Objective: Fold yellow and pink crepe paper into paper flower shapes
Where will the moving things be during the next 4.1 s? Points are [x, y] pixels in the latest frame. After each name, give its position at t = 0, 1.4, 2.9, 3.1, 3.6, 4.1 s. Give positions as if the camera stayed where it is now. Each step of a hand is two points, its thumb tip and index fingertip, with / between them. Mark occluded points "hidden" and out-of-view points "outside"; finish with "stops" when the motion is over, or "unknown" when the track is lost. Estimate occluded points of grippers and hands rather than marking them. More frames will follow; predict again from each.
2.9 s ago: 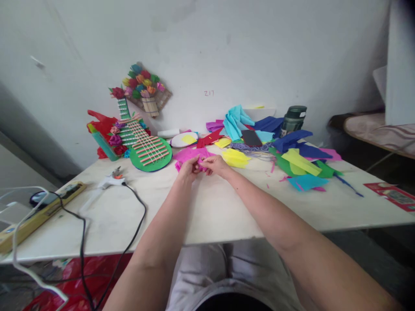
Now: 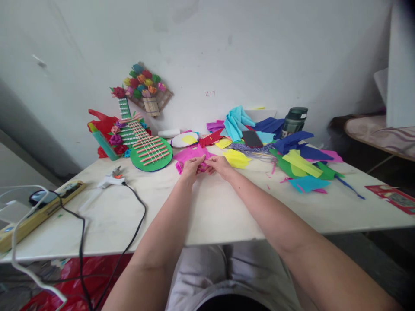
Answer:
small folded pink crepe paper petal: [204, 165] [178, 169] [173, 166] stops
pink crepe paper sheet: hidden [195, 159] [198, 158] [199, 157] [198, 151] [196, 151]
left hand: [207, 156]/[203, 163] [175, 162]/[172, 168] [192, 167]/[198, 163] [189, 163]/[194, 157] [190, 156]/[194, 156] [186, 152]/[194, 153]
right hand: [203, 161]/[206, 164] [211, 158]/[210, 162] [209, 171]/[200, 169] [208, 169]/[200, 165] [209, 158]/[204, 153] [211, 156]/[207, 156]

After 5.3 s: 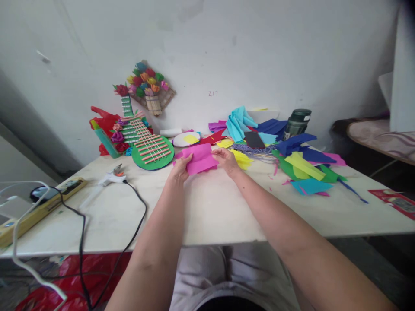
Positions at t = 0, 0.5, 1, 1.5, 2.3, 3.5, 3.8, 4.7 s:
pink crepe paper sheet: [199, 158] [200, 160] [205, 161] [208, 166] [209, 171] stops
left hand: [195, 154]/[195, 153] [195, 155]/[195, 153] [193, 150]/[199, 151] [203, 163]/[204, 160] [206, 164]/[204, 165] [202, 162]/[202, 159] [202, 162]/[202, 159] [205, 162]/[202, 165]
right hand: [214, 156]/[213, 154] [215, 158]/[209, 147] [217, 157]/[216, 159] [218, 161]/[222, 160] [212, 164]/[215, 163] [217, 162]/[212, 159] stops

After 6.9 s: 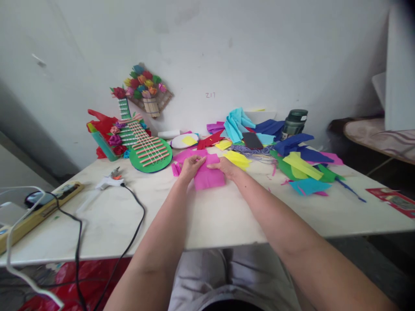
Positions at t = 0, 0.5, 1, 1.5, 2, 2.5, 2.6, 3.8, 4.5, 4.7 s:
right hand: [206, 167]/[205, 162] [206, 168]/[207, 162] [207, 161]/[207, 160] [209, 161]/[206, 156] [209, 164]/[204, 161] [211, 161]/[205, 163] [209, 162]/[205, 164] [207, 162]/[211, 167] [206, 166]/[214, 169] [206, 166]/[214, 169]

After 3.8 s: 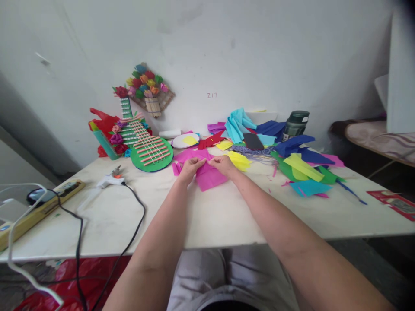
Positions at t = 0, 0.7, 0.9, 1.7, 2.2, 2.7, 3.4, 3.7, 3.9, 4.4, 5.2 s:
pink crepe paper sheet: [209, 175] [209, 176] [210, 176] [209, 173] [208, 172] [208, 164] [208, 170] [208, 170] [209, 170] [205, 162] [205, 163]
left hand: [207, 161]/[202, 166] [206, 159]/[203, 164] [206, 159]/[202, 164] [207, 161]/[201, 166] [206, 160]/[202, 164] [202, 155]/[199, 159] [203, 160]/[201, 157] [205, 161]/[202, 163] [207, 162]/[199, 168] [198, 156]/[194, 164] [197, 155]/[196, 163]
right hand: [208, 162]/[211, 166] [206, 166]/[215, 169] [206, 166]/[214, 169] [209, 161]/[214, 167] [211, 158]/[214, 163] [212, 158]/[212, 158] [210, 165]/[210, 164] [210, 164]/[210, 163] [209, 164]/[210, 163] [209, 166]/[209, 150] [209, 159]/[210, 152]

